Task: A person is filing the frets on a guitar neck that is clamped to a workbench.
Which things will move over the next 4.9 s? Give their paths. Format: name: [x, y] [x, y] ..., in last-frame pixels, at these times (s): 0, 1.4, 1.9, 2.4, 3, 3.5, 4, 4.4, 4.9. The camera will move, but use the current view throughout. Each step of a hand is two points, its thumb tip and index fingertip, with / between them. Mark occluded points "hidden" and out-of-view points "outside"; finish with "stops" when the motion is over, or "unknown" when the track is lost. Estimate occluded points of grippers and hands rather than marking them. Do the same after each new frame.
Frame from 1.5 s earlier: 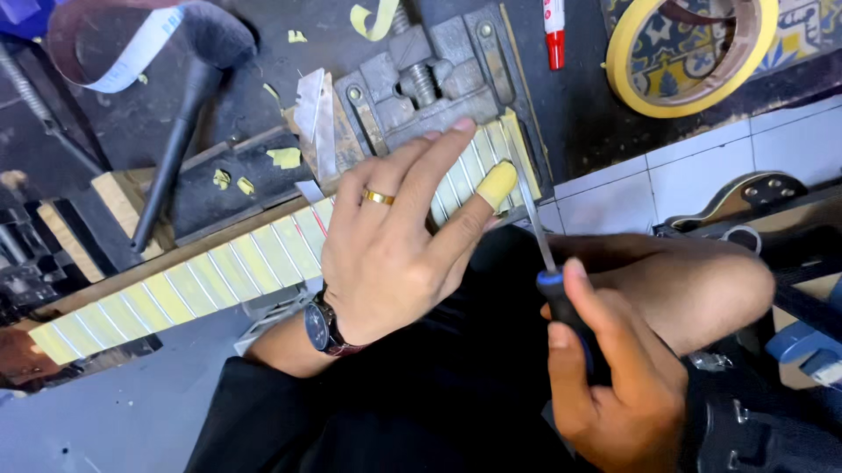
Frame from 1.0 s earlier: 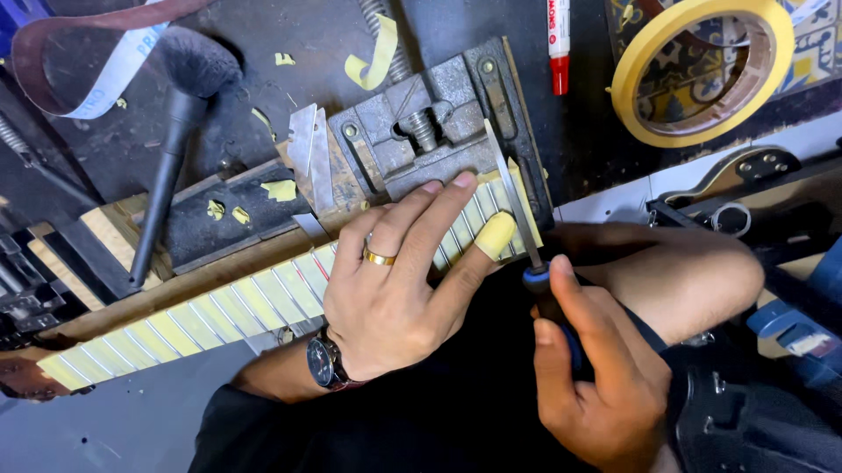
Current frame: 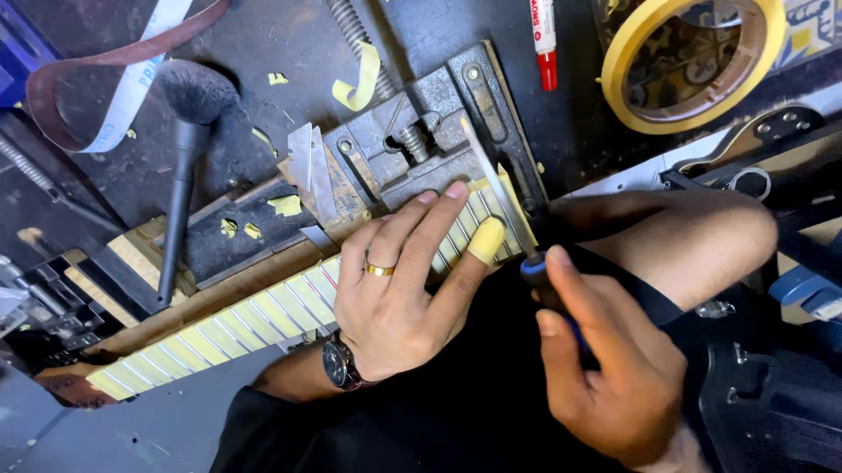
metal file with black and blue handle: [525, 242] [546, 299] [525, 256] [536, 261] [558, 310] [624, 302] [559, 313] [561, 275] [562, 299]
left hand: [480, 253]/[490, 241] [477, 241]/[511, 243] [484, 258]/[506, 243] [474, 254]/[503, 243] [473, 244]/[517, 244] [493, 264]/[469, 224] [485, 257]/[515, 252] [492, 266]/[481, 249] [477, 246]/[508, 248]
right hand: [549, 321]/[554, 262] [560, 342]/[533, 322] [542, 315]/[518, 280] [556, 324]/[525, 290] [570, 353]/[566, 330] [626, 376]/[649, 319] [565, 359]/[564, 336] [558, 321]/[568, 286] [605, 357]/[592, 308]

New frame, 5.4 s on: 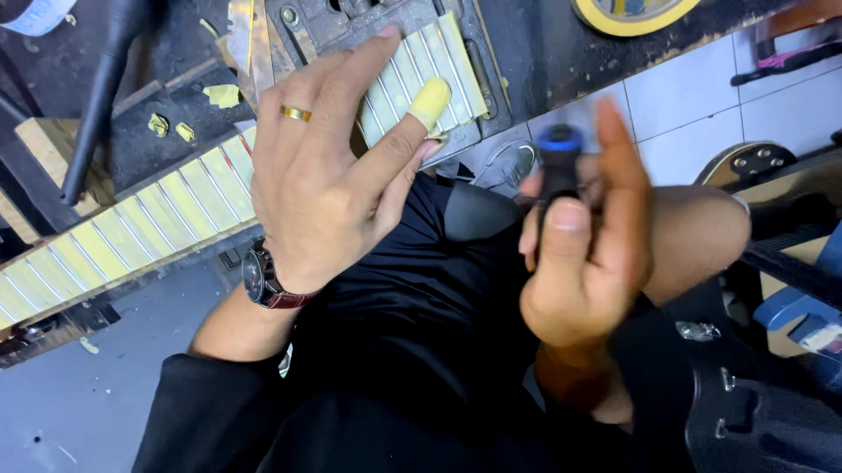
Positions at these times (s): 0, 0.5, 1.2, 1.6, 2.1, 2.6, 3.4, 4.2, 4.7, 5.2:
metal file with black and blue handle: [562, 131] [571, 108] [600, 86] [588, 76] [606, 80] [602, 88] [599, 91] [608, 116] [586, 164] [519, 224]
left hand: [425, 127]/[420, 113] [430, 138]/[416, 123] [420, 142]/[405, 115] [422, 141]/[405, 98] [422, 131]/[420, 87] [390, 134]/[447, 107] [415, 140]/[454, 135] [421, 137]/[463, 130] [412, 139]/[418, 115] [392, 143]/[394, 109]
right hand: [546, 188]/[555, 121] [462, 143]/[528, 125] [508, 127]/[553, 117] [511, 117]/[547, 110] [520, 107]/[544, 108] [520, 110]/[536, 107] [521, 108]/[533, 105] [535, 128]/[545, 127] [552, 239]/[613, 159] [545, 297]/[556, 229]

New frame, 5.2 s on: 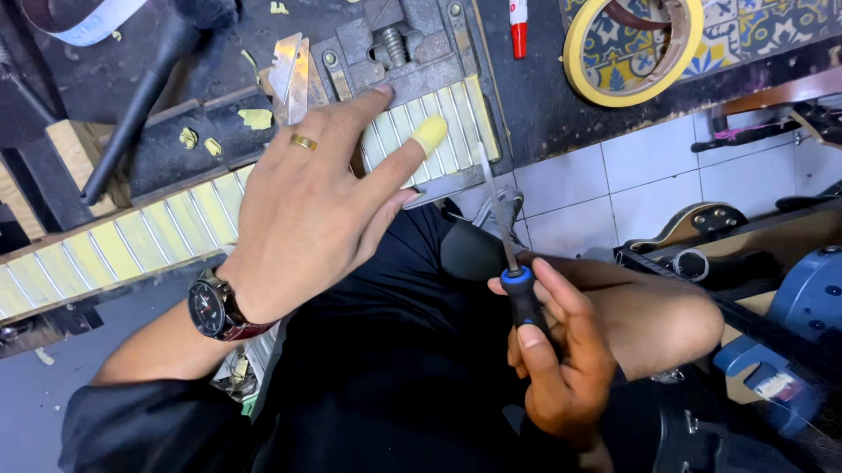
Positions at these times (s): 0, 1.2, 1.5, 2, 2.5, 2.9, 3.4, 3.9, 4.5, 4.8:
metal file with black and blue handle: [510, 256] [482, 202] [504, 263] [498, 243] [497, 231] [502, 256] [498, 251] [492, 230] [475, 157] [491, 212]
left hand: [410, 177]/[416, 150] [413, 180]/[462, 156] [415, 185]/[456, 148] [417, 191]/[454, 150] [409, 191]/[452, 146] [412, 199]/[444, 148] [389, 166]/[460, 166] [408, 184]/[451, 149] [420, 197]/[385, 111] [430, 198]/[369, 122]
right hand: [531, 322]/[542, 263] [498, 265]/[503, 214] [519, 308]/[522, 262] [516, 293]/[519, 246] [520, 283]/[522, 235] [520, 300]/[523, 254] [507, 297]/[515, 256] [498, 279]/[507, 238] [500, 225]/[497, 171] [507, 273]/[511, 224]

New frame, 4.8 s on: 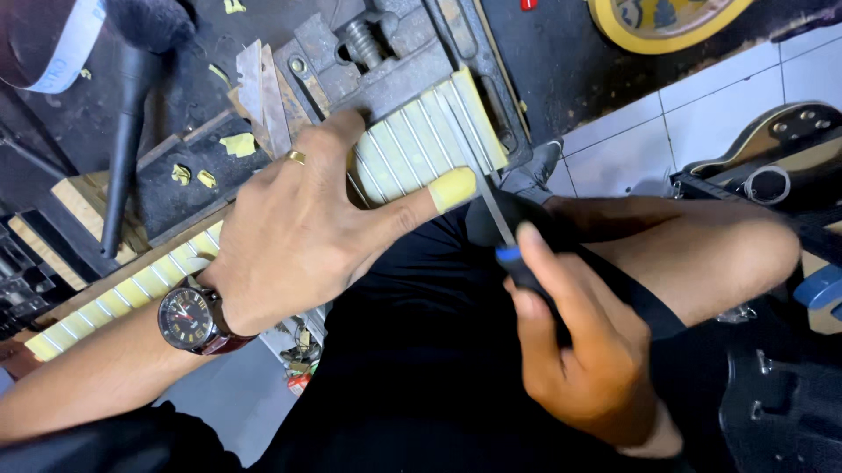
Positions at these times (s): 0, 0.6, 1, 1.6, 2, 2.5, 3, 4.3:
metal file with black and blue handle: [503, 231] [494, 213] [499, 201] [506, 243] [512, 254] [527, 277] [524, 274] [507, 243]
left hand: [432, 221]/[354, 136] [427, 212]/[455, 146] [436, 209]/[355, 112] [454, 210]/[363, 142] [451, 214]/[360, 134] [445, 220]/[358, 140] [432, 204]/[351, 128] [428, 220]/[442, 157]
right hand: [529, 303]/[528, 243] [531, 286]/[525, 223] [529, 269]/[522, 207] [523, 312]/[526, 262] [528, 315]/[536, 272] [547, 334]/[551, 289] [545, 333]/[549, 282] [530, 300]/[538, 250]

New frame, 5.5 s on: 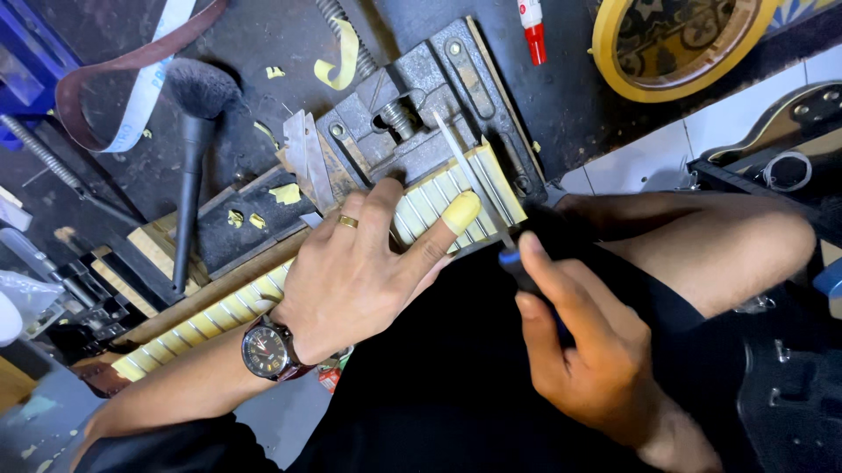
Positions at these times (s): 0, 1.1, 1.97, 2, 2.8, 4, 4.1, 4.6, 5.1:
metal file with black and blue handle: [501, 233] [496, 229] [523, 280] [533, 296] [542, 262] [512, 236] [532, 266] [517, 261] [537, 294]
left hand: [441, 246]/[461, 208] [447, 255]/[473, 214] [442, 247]/[471, 216] [443, 247]/[474, 213] [447, 253]/[469, 205] [439, 241]/[472, 219] [445, 235]/[488, 218] [444, 250]/[459, 200] [455, 245]/[478, 209]
right hand: [536, 310]/[534, 255] [530, 301]/[527, 245] [548, 336]/[547, 283] [550, 348]/[552, 297] [554, 328]/[554, 282] [543, 295]/[537, 247] [555, 323]/[555, 276] [540, 316]/[535, 271] [558, 354]/[558, 300]

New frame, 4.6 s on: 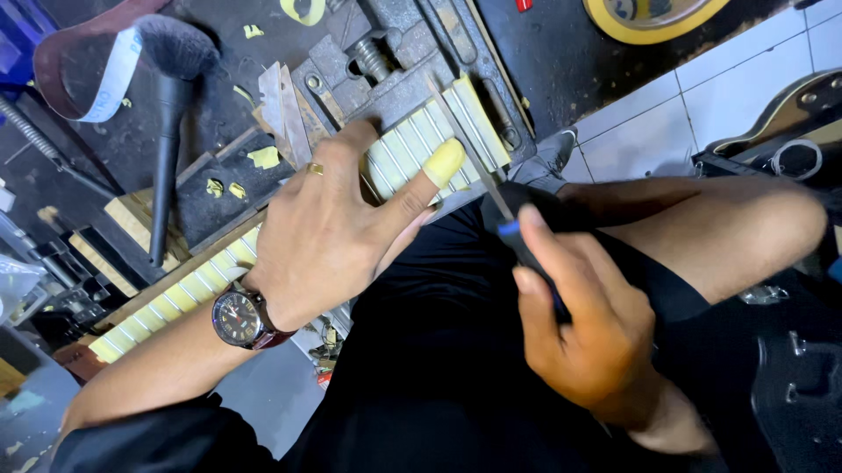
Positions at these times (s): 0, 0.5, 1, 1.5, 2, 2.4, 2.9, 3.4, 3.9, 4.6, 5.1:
metal file with black and blue handle: [500, 205] [523, 245] [534, 264] [509, 219] [498, 195] [554, 238] [524, 257] [504, 218] [477, 187] [501, 233] [538, 276]
left hand: [427, 208]/[439, 146] [438, 202]/[458, 151] [447, 199]/[369, 136] [454, 211]/[376, 129] [458, 204]/[371, 122] [428, 199]/[437, 169] [436, 193]/[457, 164] [430, 194]/[456, 163] [432, 204]/[443, 160] [423, 195]/[447, 151] [454, 217]/[404, 124]
right hand: [525, 264]/[519, 215] [546, 308]/[545, 251] [554, 307]/[560, 257] [535, 280]/[540, 229] [530, 257]/[528, 205] [576, 301]/[585, 261] [535, 293]/[528, 276] [517, 280]/[521, 236] [503, 249]/[496, 205] [518, 286]/[511, 250] [545, 302]/[547, 292]

